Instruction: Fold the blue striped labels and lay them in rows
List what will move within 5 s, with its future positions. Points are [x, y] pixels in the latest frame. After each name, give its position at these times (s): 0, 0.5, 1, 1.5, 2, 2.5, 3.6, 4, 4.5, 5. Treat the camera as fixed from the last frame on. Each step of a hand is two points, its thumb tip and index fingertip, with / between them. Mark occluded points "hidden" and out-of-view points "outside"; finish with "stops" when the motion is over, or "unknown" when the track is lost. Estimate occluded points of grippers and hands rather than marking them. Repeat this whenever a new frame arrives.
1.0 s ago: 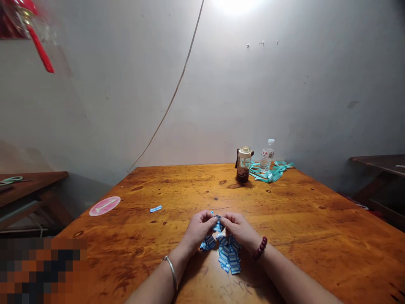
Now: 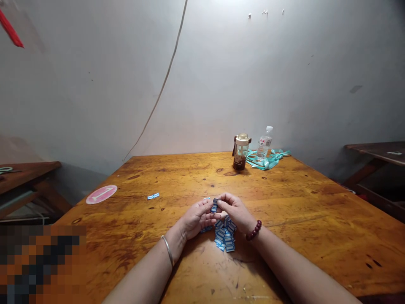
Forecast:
stack of blue striped labels: [215, 206] [206, 199] [207, 200] [214, 207] [213, 205] [216, 210] [213, 209] [211, 208] [214, 202] [213, 203]
blue striped label strip: hidden [219, 225] [217, 220] [221, 204] [222, 197] hidden hidden hidden hidden hidden
left hand: [214, 202]/[219, 203] [205, 196]/[206, 199] [206, 197]/[207, 200] [212, 201]/[212, 206] [214, 204]/[213, 206] [218, 208]/[217, 212] [213, 206]/[217, 205] [211, 203]/[214, 203] [210, 199]/[216, 204] [209, 198]/[215, 204]
right hand: [218, 201]/[216, 204] [222, 229]/[217, 221] [219, 219]/[222, 222] [221, 207]/[221, 207] [224, 198]/[225, 201] [220, 210]/[219, 207] [218, 206]/[214, 204] [218, 206]/[210, 202] [219, 201]/[217, 202] [219, 201]/[216, 203]

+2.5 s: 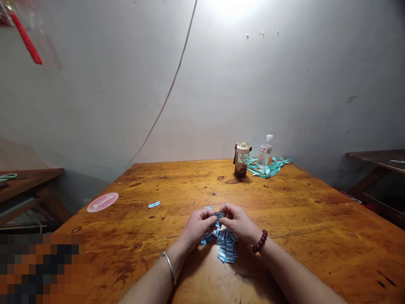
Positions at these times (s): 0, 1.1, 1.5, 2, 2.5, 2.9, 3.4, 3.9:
stack of blue striped labels: [218, 220] [215, 218] [213, 218] [216, 212] [215, 212] [214, 216] [221, 208] [223, 208]
left hand: [219, 217]/[218, 222] [215, 215]/[219, 214] [213, 212]/[216, 213] [211, 209]/[218, 213] [211, 207]/[217, 214] [214, 210]/[215, 219] [206, 205]/[207, 209] [210, 215]/[210, 209]
right hand: [222, 219]/[220, 216] [219, 215]/[215, 213] [219, 216]/[211, 212] [221, 211]/[218, 211] [221, 211]/[217, 212] [220, 217]/[218, 220] [227, 206]/[227, 210] [227, 206]/[226, 205]

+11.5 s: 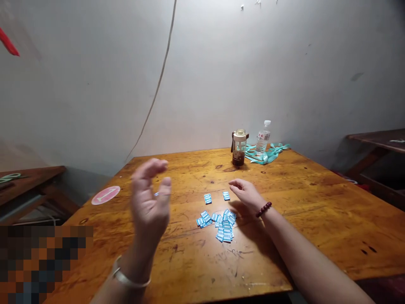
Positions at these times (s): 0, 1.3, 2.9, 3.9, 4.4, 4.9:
right hand: [233, 188]/[229, 186] [228, 193]/[226, 195] [232, 204]/[230, 204] [232, 216]/[227, 211] stops

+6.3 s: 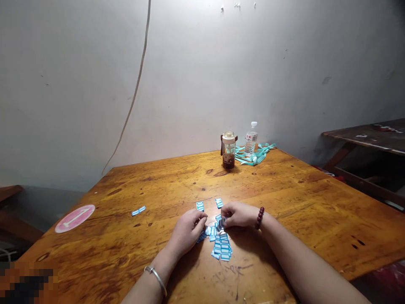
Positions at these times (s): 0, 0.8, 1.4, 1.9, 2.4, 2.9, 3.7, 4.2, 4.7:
blue striped label strip: [221, 223] [207, 213] [206, 215] [208, 215] [206, 209] [208, 218] [200, 210] [200, 211] [202, 214]
blue striped label strip: hidden hidden hidden hidden hidden hidden [217, 226] [219, 225] [213, 219]
left hand: [206, 218]/[210, 220] [205, 212]/[207, 217] [206, 214]/[208, 218] [208, 214]/[212, 219] [201, 209]/[204, 211] [208, 215]/[211, 213] [201, 211]/[201, 211] [201, 211]/[201, 211] [204, 212]/[203, 214]
right hand: [226, 226]/[225, 224] [209, 218]/[210, 216] [210, 213]/[212, 216] [210, 216]/[210, 215] [208, 209]/[209, 213] [211, 210]/[213, 217] [223, 231]/[216, 225] [217, 222]/[220, 222] [213, 213]/[215, 214]

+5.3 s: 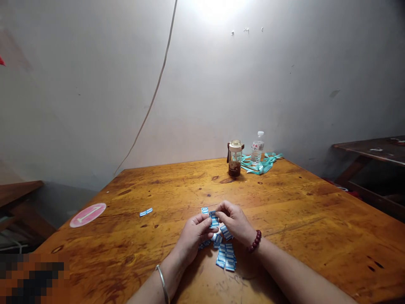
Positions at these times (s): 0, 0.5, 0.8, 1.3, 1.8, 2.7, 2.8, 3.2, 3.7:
blue striped label strip: hidden hidden hidden hidden [225, 231] [222, 232] [222, 233] [212, 221] hidden
right hand: [218, 212]/[218, 216] [219, 214]/[219, 219] [217, 215]/[217, 217] [219, 213]/[220, 214] [231, 234]/[223, 227] [224, 228]/[222, 225] [227, 224]/[225, 224] [216, 217]/[217, 219] [216, 215]/[216, 219]

